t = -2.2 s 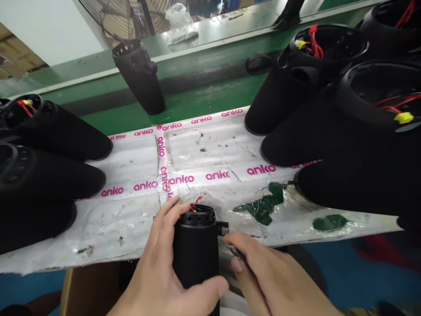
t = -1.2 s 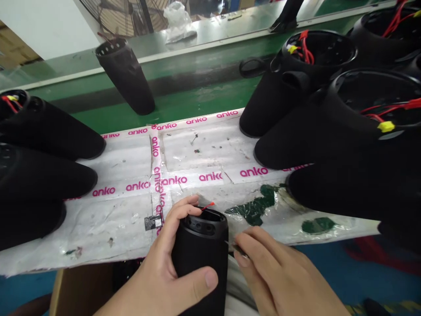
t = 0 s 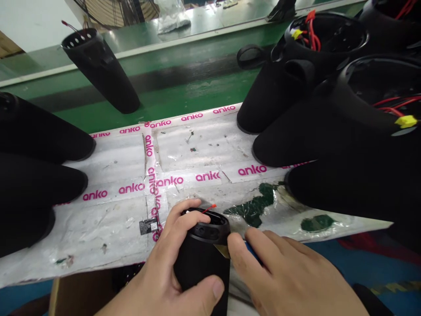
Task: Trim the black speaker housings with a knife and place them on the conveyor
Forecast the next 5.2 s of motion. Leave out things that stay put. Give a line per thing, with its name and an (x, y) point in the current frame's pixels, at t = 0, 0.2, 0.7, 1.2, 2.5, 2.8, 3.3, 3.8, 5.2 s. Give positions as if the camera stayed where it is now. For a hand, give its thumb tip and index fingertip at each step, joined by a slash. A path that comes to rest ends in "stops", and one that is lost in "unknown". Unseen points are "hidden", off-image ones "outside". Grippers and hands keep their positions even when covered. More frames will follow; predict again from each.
black fabric-covered speaker housing: (202, 261) (205, 259) (219, 269) (212, 266) (218, 263) (218, 275) (221, 279) (227, 273) (197, 274)
blue utility knife: (250, 251) (242, 244) (245, 252) (249, 260) (250, 234) (250, 244) (257, 255) (263, 251) (270, 280)
left hand: (210, 273)/(210, 219) (211, 272)/(214, 219) (227, 278)/(229, 232) (231, 269)/(215, 208) (227, 262)/(224, 222) (231, 260)/(227, 226) (245, 289)/(239, 225) (251, 291)/(250, 227) (189, 255)/(195, 214)
right hand: (258, 255)/(233, 245) (267, 264)/(241, 253) unknown

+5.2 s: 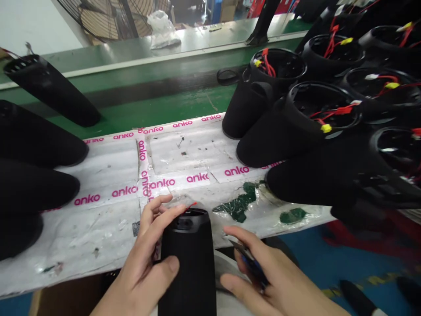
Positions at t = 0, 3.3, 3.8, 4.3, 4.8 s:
black fabric-covered speaker housing: (187, 263) (199, 254) (199, 253) (198, 249) (198, 255)
blue utility knife: (252, 265) (233, 244) stops
left hand: (181, 247)/(186, 210) (206, 285)/(201, 209) (206, 277)/(197, 211) (209, 283)/(200, 208) (196, 246)/(191, 202)
right hand: (234, 266)/(224, 230) (231, 243)/(220, 246) unknown

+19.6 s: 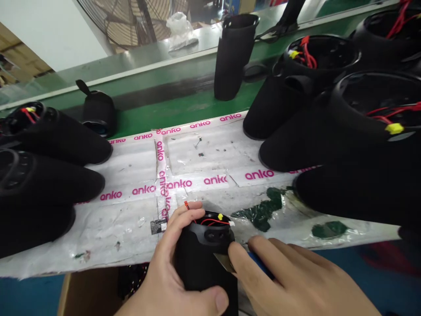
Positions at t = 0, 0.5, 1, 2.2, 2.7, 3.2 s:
black fabric-covered speaker housing: (205, 262) (198, 257) (213, 257) (217, 252) (217, 248) (220, 250)
blue utility knife: hidden (225, 258) (259, 256) hidden hidden (257, 233)
left hand: (226, 295)/(201, 214) (197, 263)/(196, 210) (209, 285)/(199, 211) (221, 264)/(227, 216) (220, 262)/(227, 213) (225, 262)/(228, 213)

